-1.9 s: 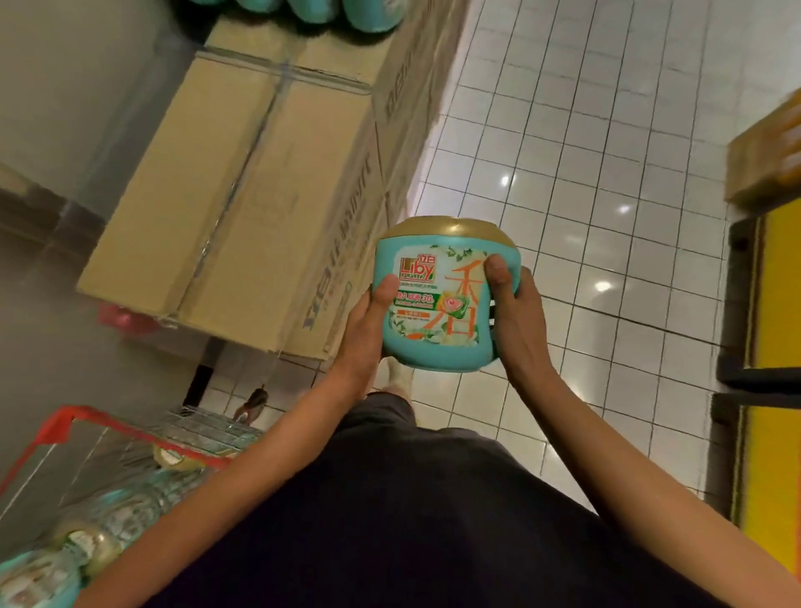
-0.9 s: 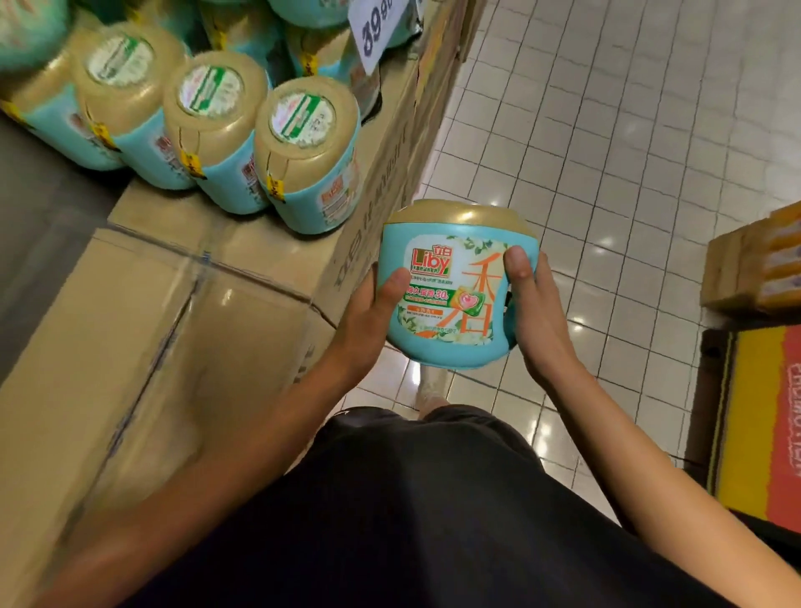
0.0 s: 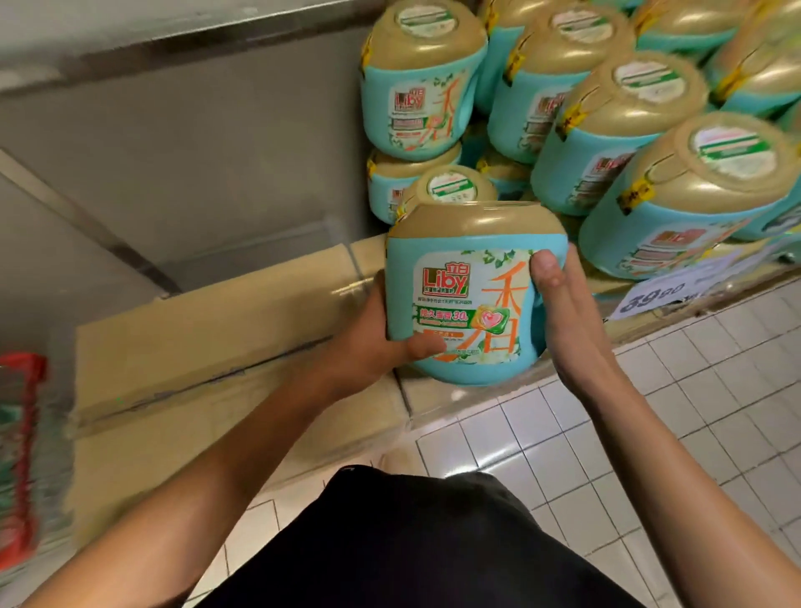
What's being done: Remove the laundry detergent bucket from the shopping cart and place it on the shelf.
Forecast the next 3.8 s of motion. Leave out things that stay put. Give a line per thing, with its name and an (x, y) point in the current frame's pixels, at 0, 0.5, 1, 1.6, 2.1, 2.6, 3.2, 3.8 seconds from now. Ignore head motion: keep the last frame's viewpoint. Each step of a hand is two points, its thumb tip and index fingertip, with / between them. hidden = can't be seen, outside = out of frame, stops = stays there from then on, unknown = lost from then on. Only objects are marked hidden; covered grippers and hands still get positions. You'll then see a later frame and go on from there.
teal detergent bucket with gold lid: (476, 291) (468, 151) (466, 124) (479, 109) (477, 118) (463, 123) hidden hidden
left hand: (454, 342)/(420, 275) (447, 226)/(413, 156) (436, 207)/(410, 135) (454, 191)/(409, 137) (433, 213)/(394, 169) (322, 345)/(319, 325) outside outside
right hand: (540, 253)/(519, 254) (531, 134)/(523, 124) (512, 131)/(527, 106) (512, 139)/(546, 101) (488, 188)/(508, 149) (420, 286)/(405, 258) outside outside

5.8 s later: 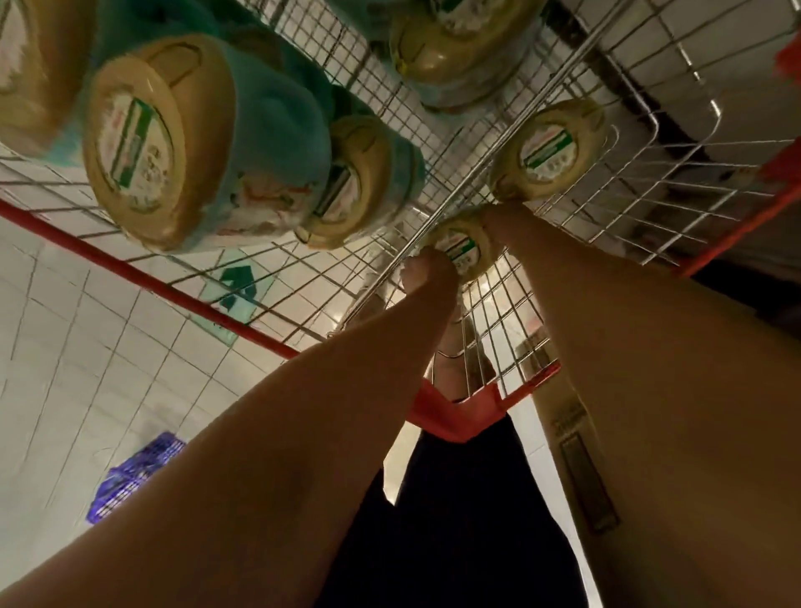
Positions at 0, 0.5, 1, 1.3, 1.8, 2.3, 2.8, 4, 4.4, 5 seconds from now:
teal detergent bucket with gold lid: hidden hidden (507, 237) (529, 249) (451, 298) hidden outside outside outside outside

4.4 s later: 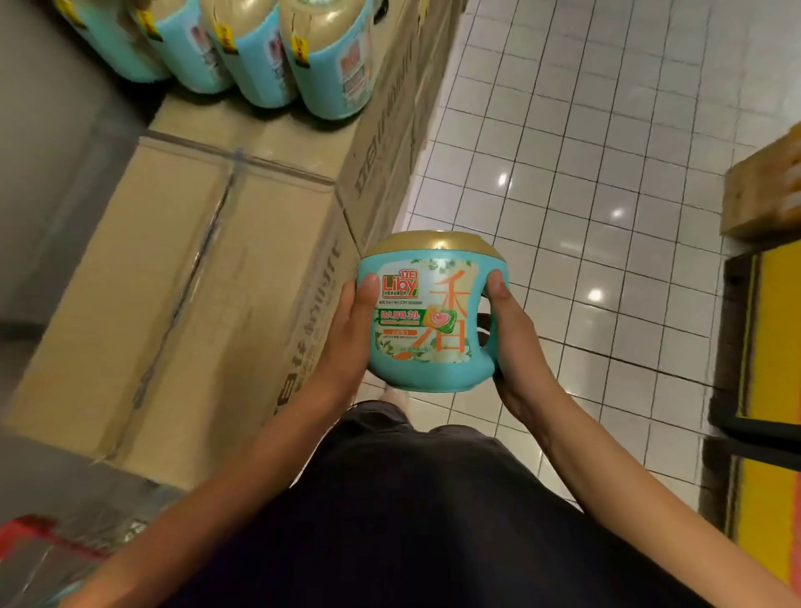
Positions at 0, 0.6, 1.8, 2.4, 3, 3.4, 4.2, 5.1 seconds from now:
teal detergent bucket with gold lid: (432, 311) (445, 25) outside outside outside outside outside hidden
left hand: (373, 279)/(393, 281) (384, 26)/(391, 58) outside outside outside (252, 4)/outside (317, 77)/(289, 90) (592, 592)/(575, 580)
right hand: (495, 272)/(462, 279) (512, 13)/(474, 60) outside outside outside outside outside (481, 418)/(485, 438)

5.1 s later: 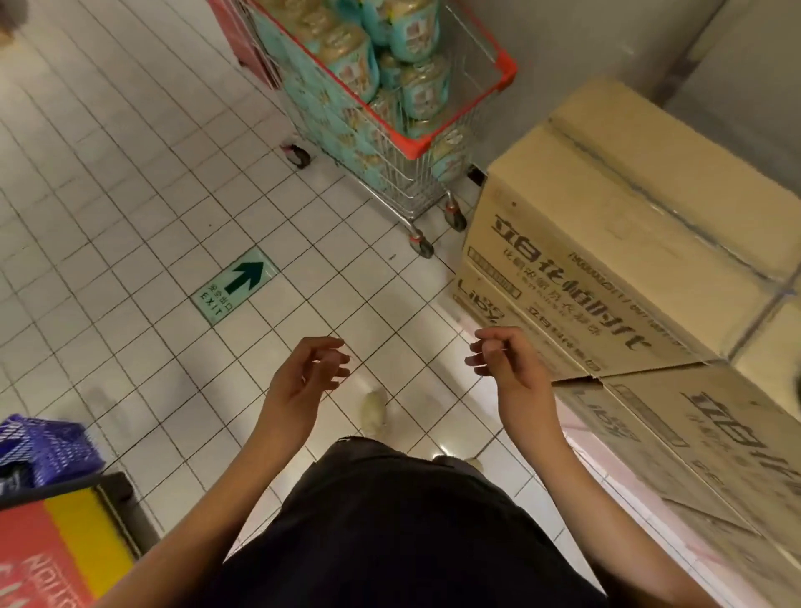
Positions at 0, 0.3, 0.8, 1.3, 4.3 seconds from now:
teal detergent bucket with gold lid: (449, 152) (449, 152) (449, 152) (449, 152) (451, 69)
left hand: (327, 353)/(343, 345) (235, 318)/(247, 308) (241, 164)/(254, 170) (227, 69)/(240, 77) (417, 58)/(426, 60)
right hand: (489, 346)/(475, 338) (374, 281)/(359, 277) (361, 196)/(358, 201) (342, 35)/(341, 44) (467, 19)/(465, 40)

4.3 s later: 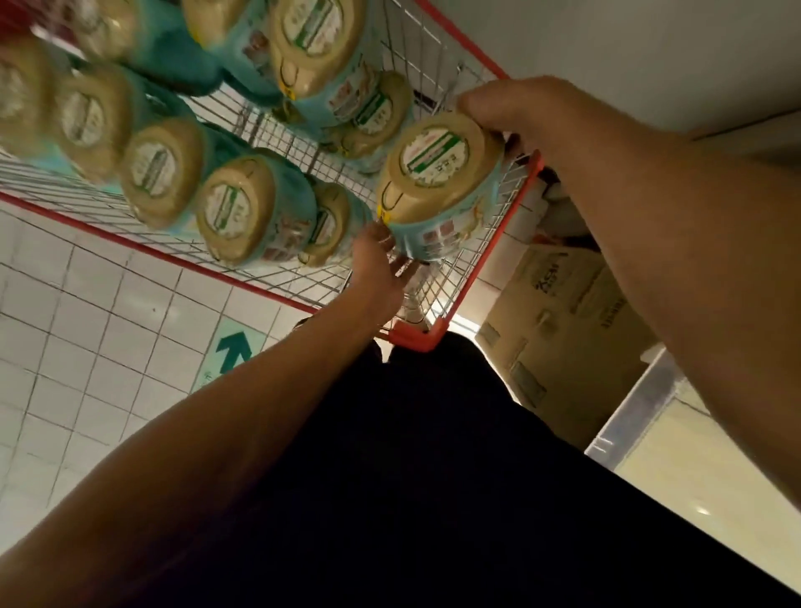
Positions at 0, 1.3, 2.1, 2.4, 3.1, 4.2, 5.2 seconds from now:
teal detergent bucket with gold lid: (439, 183) outside outside outside outside outside outside
left hand: (388, 233)/(403, 226) outside/(550, 597) outside outside outside outside outside
right hand: (453, 96)/(454, 121) outside outside outside outside outside outside

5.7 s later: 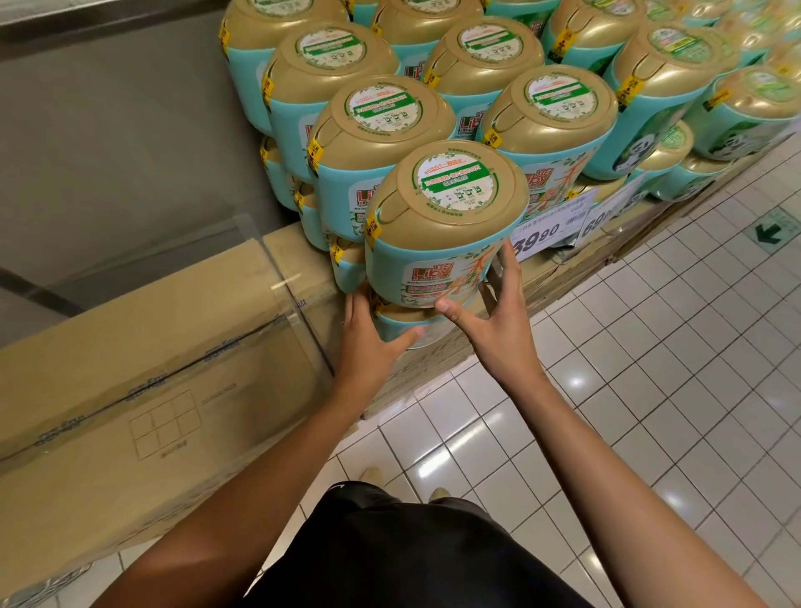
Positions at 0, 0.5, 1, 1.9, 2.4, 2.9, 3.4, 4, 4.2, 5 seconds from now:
left hand: (424, 329)/(377, 279) (423, 333)/(369, 280) (344, 434)/(343, 424) outside outside outside outside outside outside outside
right hand: (435, 302)/(497, 235) (432, 311)/(492, 245) (446, 380)/(446, 353) outside outside outside outside outside outside outside

